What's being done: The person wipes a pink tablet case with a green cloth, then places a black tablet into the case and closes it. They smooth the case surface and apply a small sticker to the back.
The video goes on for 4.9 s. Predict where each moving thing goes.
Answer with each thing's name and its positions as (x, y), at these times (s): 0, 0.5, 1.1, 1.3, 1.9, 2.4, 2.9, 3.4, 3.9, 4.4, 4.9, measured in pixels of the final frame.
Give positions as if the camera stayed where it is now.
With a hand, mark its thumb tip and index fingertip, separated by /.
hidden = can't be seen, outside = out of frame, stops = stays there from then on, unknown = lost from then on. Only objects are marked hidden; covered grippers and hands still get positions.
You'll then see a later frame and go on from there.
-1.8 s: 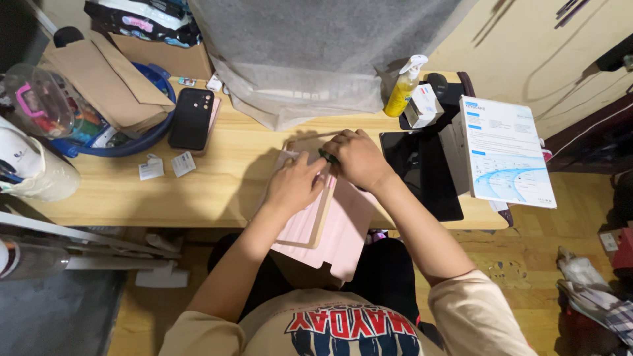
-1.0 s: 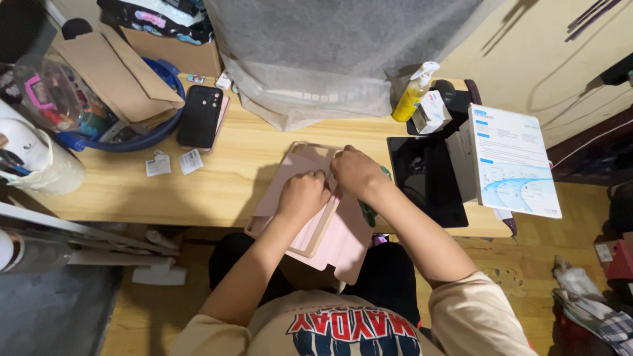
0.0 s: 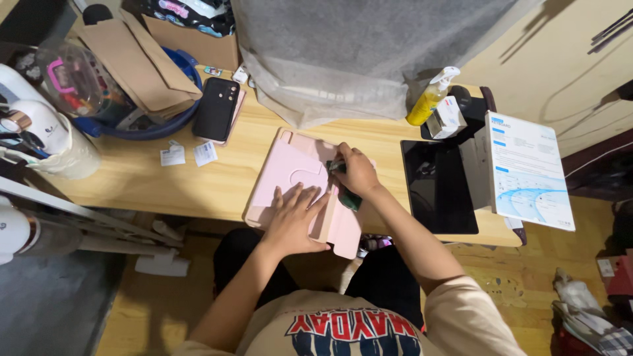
pink tablet case: (302, 190) (305, 191) (305, 194) (303, 193) (303, 189) (301, 186) (300, 186) (299, 187) (295, 180) (274, 162) (265, 167)
green checked cloth: (345, 190) (341, 192) (339, 206) (339, 206) (336, 214) (330, 228) (352, 218) (387, 161) (360, 127) (376, 123) (376, 123)
left hand: (326, 250)/(326, 191) (325, 169)/(321, 161) (324, 168)/(320, 165) (323, 166)/(320, 164) (323, 166)/(319, 162) (321, 163)/(317, 159) (327, 186)/(322, 167) (317, 249)/(310, 229) (264, 197)/(264, 189) (159, 155)/(168, 144) (158, 170)/(160, 157)
right hand: (334, 171)/(338, 151) (334, 173)/(335, 165) (331, 180)/(333, 172) (331, 177)/(338, 166) (326, 185)/(339, 175) (316, 207)/(332, 196) (351, 192)/(360, 181) (397, 131)/(405, 124) (360, 142)/(372, 131) (363, 175)/(368, 165) (359, 142)/(362, 124)

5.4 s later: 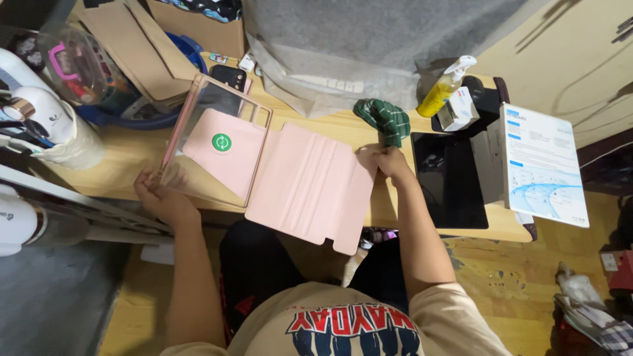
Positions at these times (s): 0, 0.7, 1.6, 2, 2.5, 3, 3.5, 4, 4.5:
pink tablet case: (262, 166) (292, 166) (302, 164) (277, 161) stops
black tablet: (448, 180) (448, 180) (448, 180) (448, 180) (454, 177) (452, 184) (454, 174) (389, 155) (329, 149)
left hand: (148, 180)/(152, 169) (186, 196)/(187, 190) (206, 182)/(207, 164) (355, 169)/(362, 162) (452, 192)/(422, 181) (420, 180)/(411, 184) (414, 176)/(417, 173) (338, 172)/(343, 158) (287, 155)/(302, 150)
right hand: (368, 150)/(371, 149) (387, 121)/(385, 114) (403, 134)/(401, 125) (465, 183)/(467, 175) (497, 212)/(499, 209) (502, 210)/(490, 209) (486, 222)/(476, 219) (429, 187)/(416, 171) (374, 162)/(360, 158)

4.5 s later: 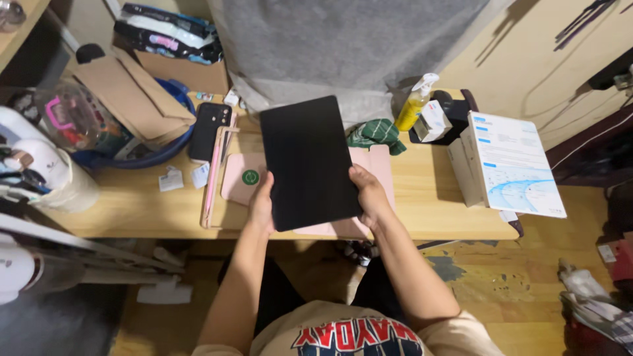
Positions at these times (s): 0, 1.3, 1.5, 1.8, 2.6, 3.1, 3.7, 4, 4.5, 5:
pink tablet case: (253, 180) (253, 180) (253, 180) (253, 180) (284, 183) (344, 182) (338, 183) (320, 187) stops
black tablet: (310, 163) (302, 158) (302, 168) (336, 176) (343, 179) (276, 178) (264, 180) stops
left hand: (271, 172)/(285, 167) (254, 179)/(269, 167) (262, 190)/(266, 181) (225, 186)/(212, 178) (242, 201)/(238, 191) (234, 195)/(240, 192) (240, 199)/(238, 190) (237, 199)/(236, 189) stops
right hand: (351, 170)/(339, 168) (347, 169)/(333, 163) (347, 158)/(330, 154) (375, 166)/(362, 160) (381, 166)/(369, 161) (310, 159)/(299, 159) (298, 158)/(298, 153) (299, 128)/(285, 133) (282, 118)/(264, 131) (286, 121)/(274, 131)

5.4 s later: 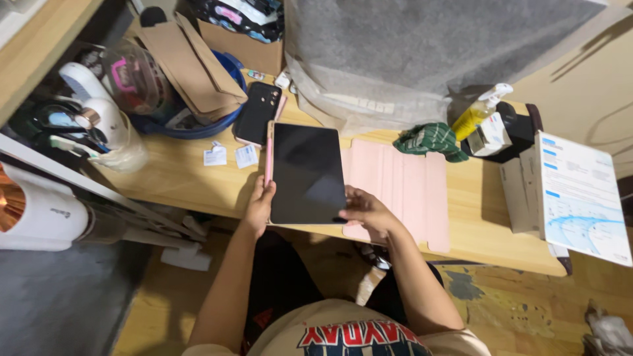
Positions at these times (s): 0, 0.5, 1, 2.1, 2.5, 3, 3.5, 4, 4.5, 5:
pink tablet case: (351, 182) (360, 182) (364, 190) (361, 198) (362, 201) (381, 197) (396, 199) (388, 197) (369, 192) (358, 195)
black tablet: (307, 174) (308, 169) (308, 167) (309, 156) (307, 158) (304, 159) (301, 163) (299, 166) (298, 162) (298, 168)
left hand: (273, 183)/(274, 175) (282, 215)/(270, 191) (284, 209)/(275, 192) (274, 187)/(278, 187) (317, 201)/(317, 199) (331, 199)/(327, 202) (333, 201)/(337, 202) (331, 205)/(335, 204) (312, 200)/(317, 199) (251, 185)/(262, 186)
right hand: (342, 209)/(340, 187) (345, 216)/(339, 191) (343, 211)/(338, 193) (345, 187)/(350, 179) (349, 188)/(344, 194) (345, 197)/(340, 197) (339, 198)/(339, 195) (338, 201)/(336, 198) (339, 197)/(334, 197) (342, 209)/(337, 210)

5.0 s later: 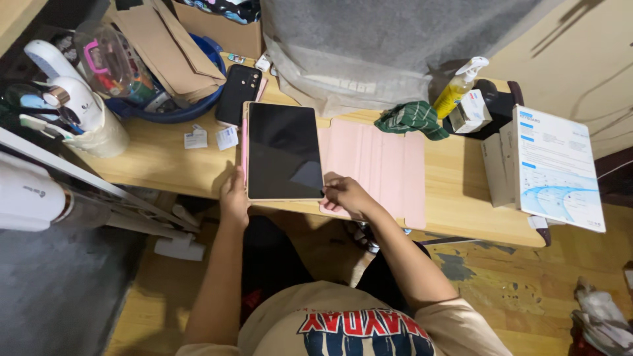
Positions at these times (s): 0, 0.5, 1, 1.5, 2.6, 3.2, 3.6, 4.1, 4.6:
pink tablet case: (329, 163) (316, 163) (303, 169) (337, 167) (330, 175) (330, 178) (334, 178) (335, 182) (330, 184)
black tablet: (284, 151) (274, 148) (280, 143) (327, 157) (321, 170) (322, 174) (327, 173) (328, 178) (322, 181)
left hand: (238, 170)/(249, 171) (230, 159)/(235, 155) (251, 146)/(251, 137) (354, 182)/(357, 157) (346, 218)/(364, 196) (278, 182)/(271, 171) (286, 179)/(283, 176) (291, 186)/(284, 180) (299, 187)/(285, 188)
right hand: (329, 190)/(324, 191) (378, 152)/(368, 137) (400, 145)/(401, 141) (392, 181)/(401, 170) (379, 188)/(394, 171) (368, 196)/(374, 187) (359, 197)/(361, 199) (357, 206)/(358, 209) (355, 202)/(362, 207)

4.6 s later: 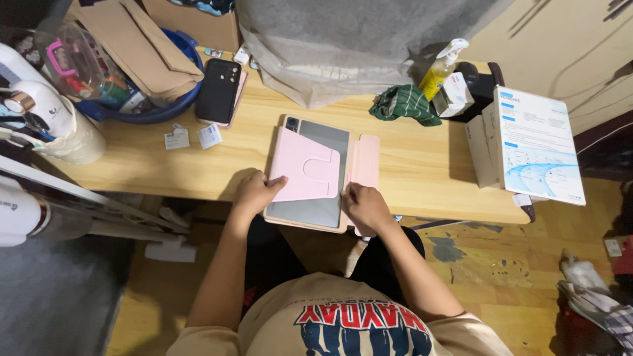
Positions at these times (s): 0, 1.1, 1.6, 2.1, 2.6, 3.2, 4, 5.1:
pink tablet case: (316, 176) (331, 161) (341, 170) (342, 169) (340, 172) (338, 169) (337, 168) (331, 169)
black tablet: (309, 173) (318, 161) (334, 171) (331, 169) (329, 171) stops
left hand: (286, 180)/(272, 182) (288, 169)/(292, 163) (311, 184)/(295, 185) (369, 158)/(373, 149) (363, 158)/(368, 152) (364, 139)/(350, 115) (316, 172)/(282, 141) (316, 185)/(284, 156)
right hand: (343, 192)/(349, 197) (392, 154)/(380, 154) (387, 157)/(381, 156) (387, 159)/(381, 155) (386, 161)/(380, 156) (387, 161)/(381, 157) (384, 157)/(378, 156) (365, 163)/(365, 164)

